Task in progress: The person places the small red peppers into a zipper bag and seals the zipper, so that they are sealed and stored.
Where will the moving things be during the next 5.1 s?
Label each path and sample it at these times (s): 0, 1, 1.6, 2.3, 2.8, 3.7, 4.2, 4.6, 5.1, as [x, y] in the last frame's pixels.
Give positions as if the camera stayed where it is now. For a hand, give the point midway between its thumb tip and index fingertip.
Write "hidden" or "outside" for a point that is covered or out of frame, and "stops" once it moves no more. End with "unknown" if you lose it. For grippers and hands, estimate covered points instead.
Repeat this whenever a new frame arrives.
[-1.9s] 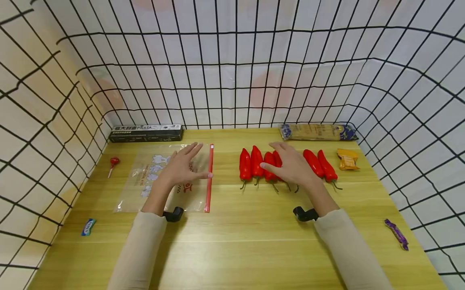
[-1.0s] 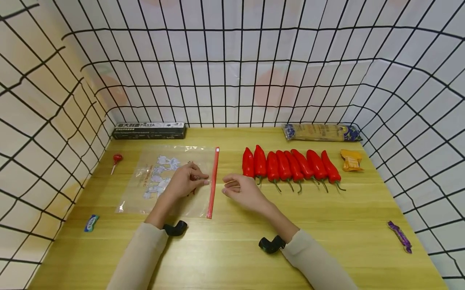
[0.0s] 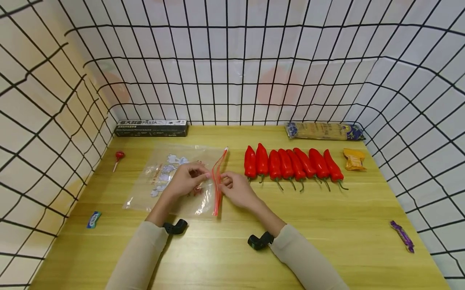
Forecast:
clear zipper bag with red seal: [179, 179] [184, 177] [184, 180] [185, 180] [186, 179] stops
small red pepper: [250, 163] [247, 160] [248, 161] [245, 155] [232, 171] [216, 181] [214, 174] [187, 170] [187, 170]
left hand: [213, 175] [203, 157] [205, 159] [207, 159] [210, 161] [213, 161] stops
right hand: [222, 181] [236, 175] [251, 163] [251, 159] [243, 171] [246, 167] [246, 170] [235, 160] [256, 158]

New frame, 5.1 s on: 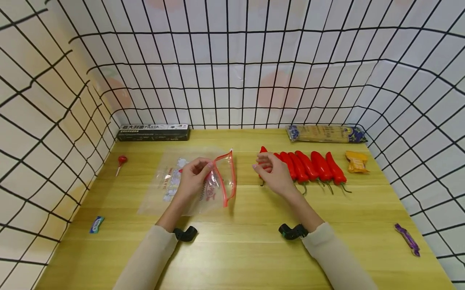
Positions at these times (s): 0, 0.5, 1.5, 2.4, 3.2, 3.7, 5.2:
small red pepper: [264, 160] [262, 163] [254, 159] [225, 167] [217, 173] [205, 165] [205, 163]
small red pepper: [278, 163] [278, 163] [278, 163] [278, 163] [278, 163] [278, 163] [263, 172]
right hand: [258, 161] [262, 167] [262, 165] [235, 166] [240, 164] [235, 160] [268, 172]

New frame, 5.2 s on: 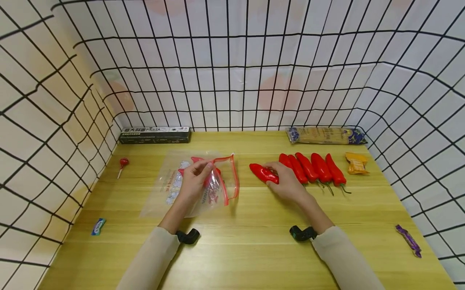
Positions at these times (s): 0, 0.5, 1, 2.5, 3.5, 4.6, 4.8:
small red pepper: [264, 173] [263, 176] [260, 164] [217, 173] [202, 169] hidden hidden
small red pepper: [287, 165] [287, 165] [287, 165] [287, 165] [287, 165] [277, 169] [270, 170]
right hand: [269, 174] [270, 182] [274, 167] [245, 168] [260, 166] [277, 174] [275, 174]

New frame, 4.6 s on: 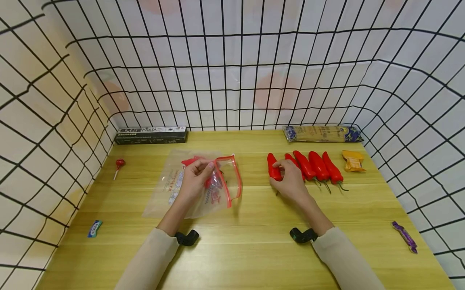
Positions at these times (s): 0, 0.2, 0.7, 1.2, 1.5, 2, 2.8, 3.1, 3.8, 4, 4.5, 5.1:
small red pepper: [274, 168] [267, 169] [254, 170] [247, 171] [234, 188] [220, 193] [207, 200] stops
small red pepper: [294, 165] [294, 165] [294, 165] [294, 165] [294, 165] [294, 165] [294, 165] [294, 165] [294, 165] [293, 168] [284, 169] [279, 165]
right hand: [274, 173] [272, 173] [272, 169] [269, 166] [248, 177] [240, 179] [253, 171] [245, 172] [289, 164] [294, 163] [287, 172] [286, 169]

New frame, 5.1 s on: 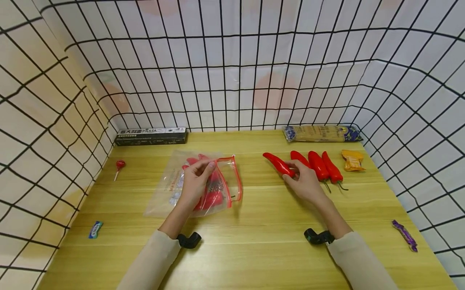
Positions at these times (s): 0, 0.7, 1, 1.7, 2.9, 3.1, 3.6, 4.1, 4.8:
small red pepper: [279, 164] [238, 177] [225, 178] [219, 182] hidden hidden hidden hidden hidden
small red pepper: [302, 163] [302, 163] [302, 163] [302, 163] [302, 163] [302, 163] [301, 163] [294, 166] [268, 167]
right hand: [286, 169] [252, 174] [241, 173] [246, 173] [243, 170] [264, 169] [299, 163] [296, 170] [283, 169]

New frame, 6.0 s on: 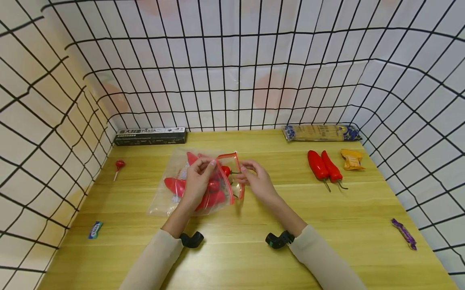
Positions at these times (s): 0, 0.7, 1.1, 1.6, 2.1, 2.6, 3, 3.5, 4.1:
small red pepper: [219, 170] [207, 167] [207, 167] hidden hidden hidden hidden hidden hidden
small red pepper: [318, 165] [318, 165] [318, 165] [318, 165] [317, 163] [302, 159] [296, 155] [271, 160] [229, 180]
right hand: [244, 165] [245, 164] [242, 163] [299, 162] [315, 165] [304, 165] [301, 163] [287, 165] [244, 178]

